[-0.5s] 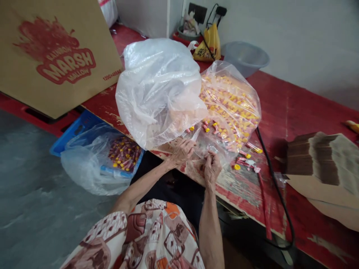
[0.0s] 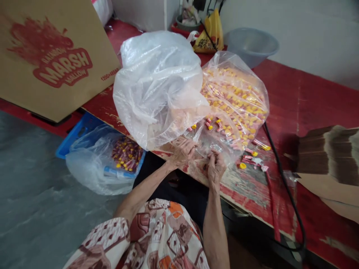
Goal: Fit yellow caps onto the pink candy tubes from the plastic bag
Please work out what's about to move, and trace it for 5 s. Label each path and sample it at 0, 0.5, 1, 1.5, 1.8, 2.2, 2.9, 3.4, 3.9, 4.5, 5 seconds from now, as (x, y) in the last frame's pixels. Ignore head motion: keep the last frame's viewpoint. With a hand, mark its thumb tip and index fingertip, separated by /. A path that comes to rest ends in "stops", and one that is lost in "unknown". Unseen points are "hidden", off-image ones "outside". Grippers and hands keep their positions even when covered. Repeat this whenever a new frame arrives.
pink candy tube with yellow cap: hidden hidden (212, 129) (201, 142) (200, 143) (198, 142) (196, 143) (193, 145) stops
left hand: (192, 146)/(196, 147) (191, 144)/(194, 142) (188, 146)/(192, 144) (188, 142)/(192, 139) (191, 141)/(194, 138) (187, 141)/(191, 135) (184, 143)/(188, 138) (188, 145)/(192, 142) (187, 145)/(191, 144) (190, 147)/(193, 144) (185, 148)/(190, 144)
right hand: (213, 153)/(210, 151) (203, 151)/(199, 149) (210, 126)/(210, 127) (205, 145)/(202, 144) (201, 142)/(201, 143) (201, 143)/(198, 144) (195, 145)/(197, 144) stops

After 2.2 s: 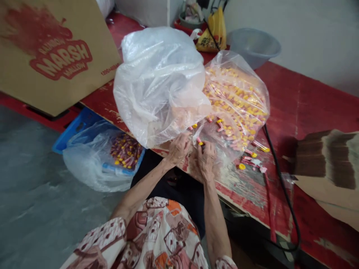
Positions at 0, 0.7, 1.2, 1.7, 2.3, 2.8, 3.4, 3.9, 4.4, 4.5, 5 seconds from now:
white translucent plastic bag: (160, 86) (160, 86) (160, 86) (160, 86) (160, 86) (160, 86) (160, 86) (162, 89) (164, 92) stops
pink candy tube with yellow cap: (200, 142) (198, 142) (195, 145) (197, 144) (197, 145) (195, 145) stops
left hand: (189, 141)/(193, 135) (186, 143)/(190, 137) (190, 144)/(194, 142) (189, 144)/(192, 143) (192, 147)/(195, 144) (187, 147)/(192, 143) (164, 147)/(167, 142) (144, 138)/(147, 133) (166, 118)/(169, 113) (166, 120)/(169, 110) (192, 145)/(191, 143)
right hand: (202, 143)/(200, 144) (197, 144)/(198, 144) (195, 145)/(196, 145) stops

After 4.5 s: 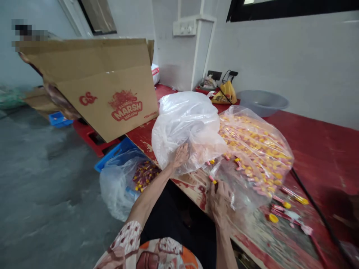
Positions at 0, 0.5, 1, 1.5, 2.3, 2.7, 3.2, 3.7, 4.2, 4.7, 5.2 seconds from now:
pink candy tube with yellow cap: (213, 180) (211, 181) hidden hidden hidden hidden (202, 175) hidden hidden hidden hidden
pink candy tube with yellow cap: hidden hidden hidden hidden hidden hidden (227, 156) (221, 175) (220, 175) (219, 175) (216, 175)
left hand: (186, 153)/(188, 144) (210, 179)/(209, 176) (219, 191)/(225, 191) (209, 178)/(213, 178) (208, 176)/(211, 179) (205, 176)/(210, 175) (199, 168)/(200, 167) (207, 178)/(210, 177) (206, 178)/(212, 178) (198, 175)/(202, 172) (201, 178)/(208, 177)
right hand: (215, 183)/(213, 181) (210, 184)/(208, 182) (228, 194)/(223, 189) (226, 190)/(219, 185) (226, 190)/(218, 188) (233, 172)/(230, 166) (227, 159)/(224, 153) (222, 174)/(220, 175) (220, 175)/(217, 176) (220, 176)/(216, 176) (218, 175)/(213, 176)

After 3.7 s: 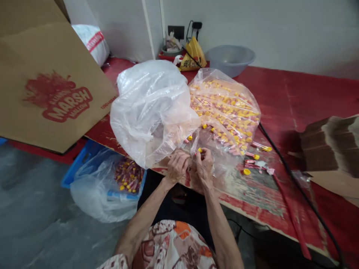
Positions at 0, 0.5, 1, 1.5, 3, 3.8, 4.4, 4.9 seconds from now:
pink candy tube with yellow cap: hidden hidden hidden hidden (152, 148) (174, 167) (181, 153) (185, 142)
pink candy tube with yellow cap: (199, 150) (198, 151) (197, 151) (195, 152) (194, 153) (189, 153) (200, 152) (200, 152)
left hand: (186, 158)/(189, 156) (185, 159)/(191, 156) (177, 158)/(181, 153) (180, 160)/(187, 157) (157, 137)/(155, 137) (183, 154)/(182, 154) (185, 150)/(186, 149) (187, 146)/(189, 144)
right hand: (199, 150)/(199, 150) (198, 152)/(196, 152) (198, 152)/(195, 153) (196, 152)/(193, 153) (196, 151)/(192, 155) (193, 152)/(190, 156) (204, 151)/(200, 154) (205, 151)/(200, 154)

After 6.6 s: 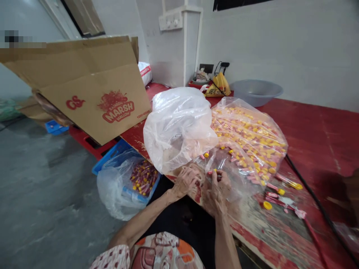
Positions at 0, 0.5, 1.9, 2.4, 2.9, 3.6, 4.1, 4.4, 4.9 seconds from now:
pink candy tube with yellow cap: (213, 171) (214, 170) hidden hidden (204, 170) (200, 168) stops
left hand: (196, 176)/(200, 174) (146, 173)/(147, 171) (205, 175)/(208, 170) (205, 174)/(208, 171) (199, 169)/(201, 169) (196, 168)/(198, 167) (196, 167)/(198, 164) (202, 171)/(207, 171) (201, 168)/(203, 164)

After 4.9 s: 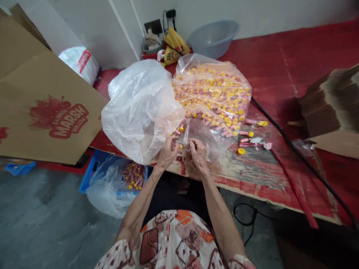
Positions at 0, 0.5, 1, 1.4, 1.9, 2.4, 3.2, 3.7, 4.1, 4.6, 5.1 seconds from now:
pink candy tube with yellow cap: (178, 146) hidden hidden hidden hidden hidden hidden hidden hidden (158, 140) (174, 147)
pink candy tube with yellow cap: (179, 131) (179, 131) (179, 131) (179, 131) (179, 131) (181, 133) (190, 140) (190, 136) (192, 134) (190, 137) (184, 139)
left hand: (178, 145)/(179, 141) (180, 146)/(182, 143) (185, 147)/(187, 148) (182, 148)/(186, 144) (179, 149)/(182, 147) (178, 150)/(180, 147) (178, 151)/(182, 150) (157, 140)/(158, 135) (152, 120)/(152, 119) (157, 129)/(157, 129) (174, 136)/(174, 136)
right hand: (191, 142)/(186, 142) (190, 142)/(186, 143) (189, 143)/(186, 145) (190, 143)/(186, 144) (189, 144)/(188, 142) (182, 132)/(181, 131) (188, 139)/(188, 139) (191, 137)/(189, 137) (193, 136)/(191, 136) (192, 137)/(189, 138) (186, 136)/(186, 140)

